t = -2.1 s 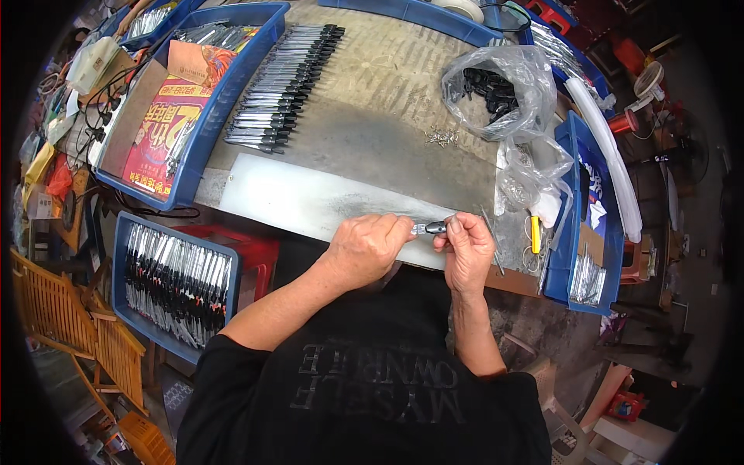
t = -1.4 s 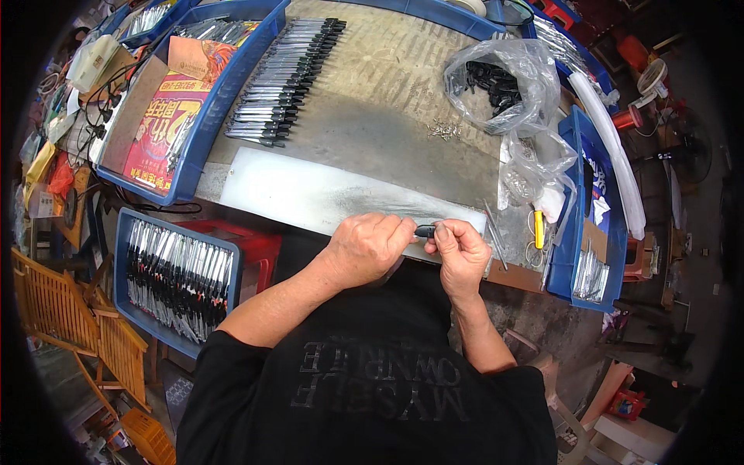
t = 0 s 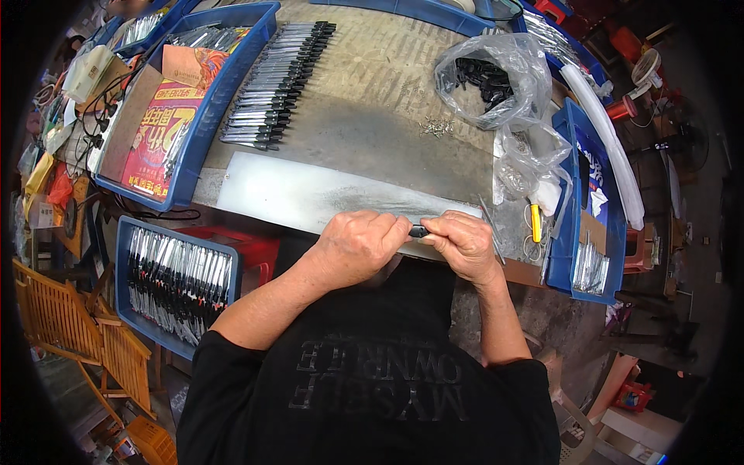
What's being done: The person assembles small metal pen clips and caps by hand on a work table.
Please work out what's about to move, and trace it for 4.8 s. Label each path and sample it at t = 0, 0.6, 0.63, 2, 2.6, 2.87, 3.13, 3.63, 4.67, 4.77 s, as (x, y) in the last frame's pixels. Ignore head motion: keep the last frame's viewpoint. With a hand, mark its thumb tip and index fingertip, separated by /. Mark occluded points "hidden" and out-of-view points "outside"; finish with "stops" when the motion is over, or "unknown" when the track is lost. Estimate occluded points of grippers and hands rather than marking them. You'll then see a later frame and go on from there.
silver metal pen-like piece with black cap: (413, 230) (413, 220) (412, 218) (401, 203) stops
left hand: (405, 236)/(400, 225) (404, 226)/(399, 216) (403, 224)/(398, 214) (396, 209)/(386, 202) stops
right hand: (423, 237)/(426, 224) (427, 231)/(428, 210) (427, 229)/(429, 208) (459, 135)/(460, 135) (442, 176)/(442, 177) (421, 200)/(426, 201) (419, 200)/(425, 199) (421, 198)/(424, 200) (418, 198)/(431, 197) (417, 193)/(425, 191)

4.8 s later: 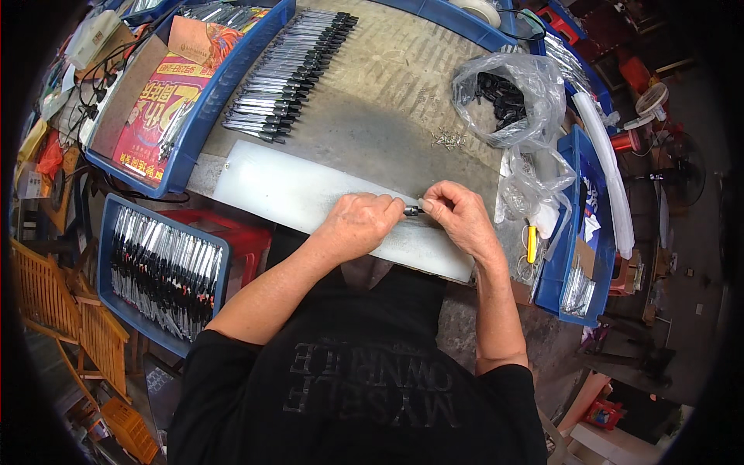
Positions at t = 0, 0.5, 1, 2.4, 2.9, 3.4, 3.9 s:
silver metal pen-like piece with black cap: (408, 210) (406, 213) (404, 212) (414, 222) (413, 227) (397, 209) (396, 210)
right hand: (423, 203)/(430, 202) (411, 205)/(413, 209) (409, 208)/(411, 210) (419, 230)/(426, 216) (421, 235)/(425, 221) (430, 225)/(433, 221) (427, 229)/(422, 220)

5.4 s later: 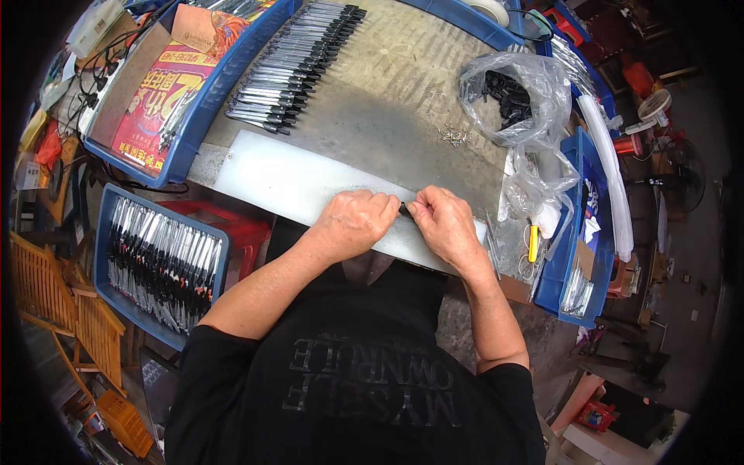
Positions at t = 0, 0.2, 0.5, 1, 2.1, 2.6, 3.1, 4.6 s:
right hand: (415, 204)/(424, 206) (424, 197)/(431, 198) (474, 154)/(477, 151) (471, 142)/(473, 143) (414, 208)/(421, 207) (413, 208)/(420, 202) (413, 206)/(425, 202) (415, 207)/(419, 195)

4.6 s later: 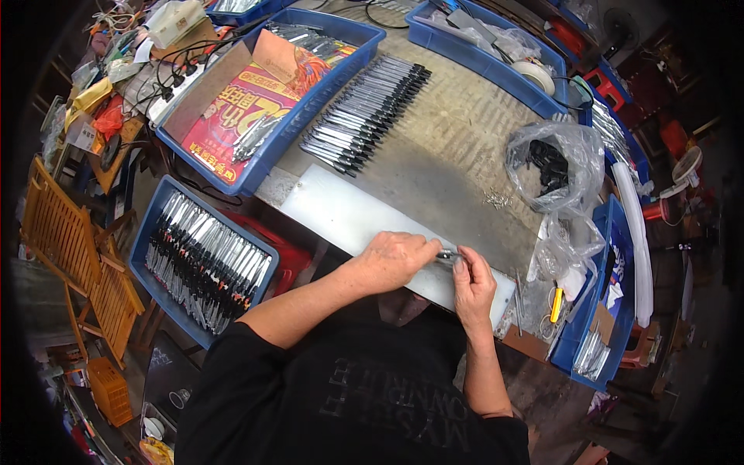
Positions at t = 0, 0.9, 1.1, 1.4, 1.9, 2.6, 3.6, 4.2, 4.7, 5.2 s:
silver metal pen-like piece with black cap: (443, 255) (362, 120) hidden hidden hidden hidden hidden hidden hidden hidden
slim silver metal stem with dark tip: hidden hidden hidden hidden hidden (320, 103) (429, 260) (416, 250) (421, 261) (459, 291)
slim silver metal stem: (518, 291) (518, 291) (518, 291) (518, 291) (518, 291) (518, 291) (518, 291) (518, 291) (518, 282) (487, 300)
left hand: (428, 255)/(429, 246) (358, 127)/(368, 120) (357, 129)/(370, 120) (358, 127)/(368, 119) (258, 106)/(256, 101) (311, 126)/(315, 111) (432, 258)/(432, 259) (420, 242)/(418, 244) (425, 255)/(424, 257) (464, 285)/(467, 285)

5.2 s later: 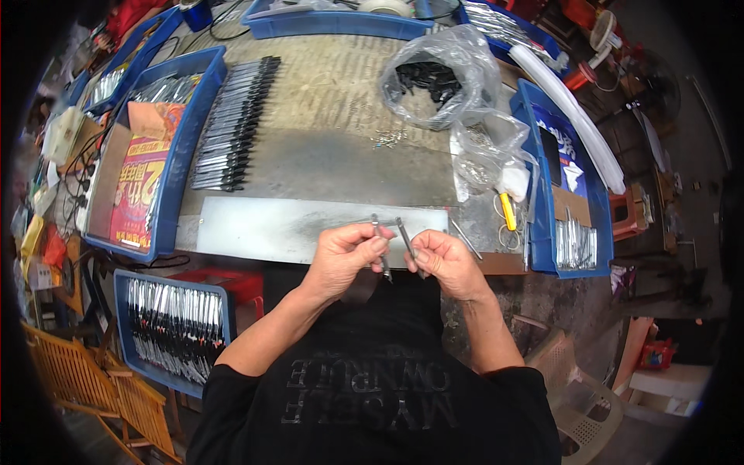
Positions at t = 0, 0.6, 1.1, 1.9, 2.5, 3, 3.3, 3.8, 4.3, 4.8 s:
slim silver metal stem with dark tip: (381, 248) (368, 243) (374, 246) (372, 245) (373, 247) (372, 266) (379, 257) (376, 218) (365, 210) (365, 210)
slim silver metal stem: (409, 244) (376, 247) (377, 245) (374, 243) (376, 246) (378, 253) (381, 252) (377, 219) (366, 210) (366, 211)
left hand: (383, 240)/(388, 238) (371, 237)/(379, 238) (376, 238)/(384, 241) (375, 237)/(382, 242) (376, 241)/(381, 248) (379, 260)/(378, 264) (381, 259)/(379, 257) (373, 221)/(369, 220) (361, 217)/(354, 214) (362, 216)/(356, 212)
right hand: (415, 249)/(412, 253) (382, 258)/(385, 256) (379, 255)/(380, 253) (375, 252)/(376, 253) (373, 256)/(375, 257) (386, 245)/(390, 244) (380, 244)/(387, 244) (383, 206)/(386, 217) (405, 85)/(404, 80) (413, 105)/(412, 100)

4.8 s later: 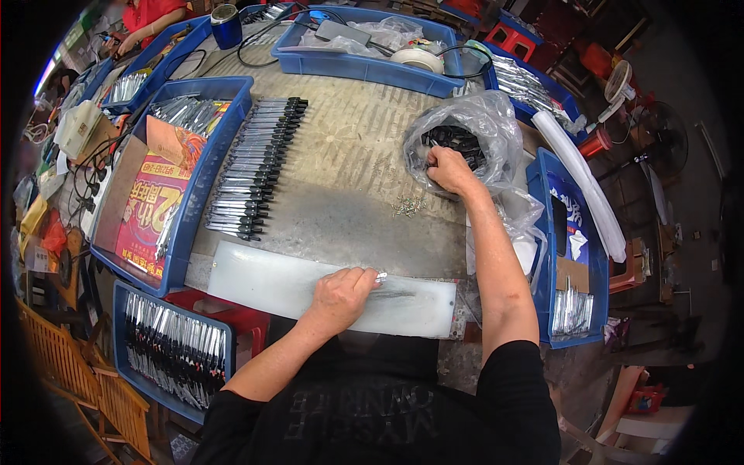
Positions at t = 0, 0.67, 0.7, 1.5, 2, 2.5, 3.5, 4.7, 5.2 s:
slim silver metal stem with dark tip: (379, 276) (380, 281) (381, 280) (385, 301) (385, 304) (385, 310) (382, 316) hidden hidden
slim silver metal stem: (381, 280) (383, 285) (383, 284) (387, 304) (387, 307) (386, 313) (382, 318) hidden hidden
black plastic cap: hidden (427, 239) (425, 246) (404, 299) (403, 302) (399, 308) (393, 315) (388, 330) (392, 329)
left hand: (376, 281)/(370, 278) (375, 284)/(371, 278) (374, 284)/(371, 280) (379, 308)/(375, 301) (379, 311)/(376, 304) (380, 316)/(378, 308) (379, 321)/(374, 314) (374, 333)/(371, 325) (375, 330)/(378, 324)
right hand: (434, 167)/(433, 161) (440, 224)/(437, 225) (438, 232)/(434, 233) (422, 282)/(416, 294) (422, 288)/(417, 299) (414, 296)/(411, 305) (401, 314)/(404, 305) (392, 335)/(396, 323) (394, 334)/(395, 321)

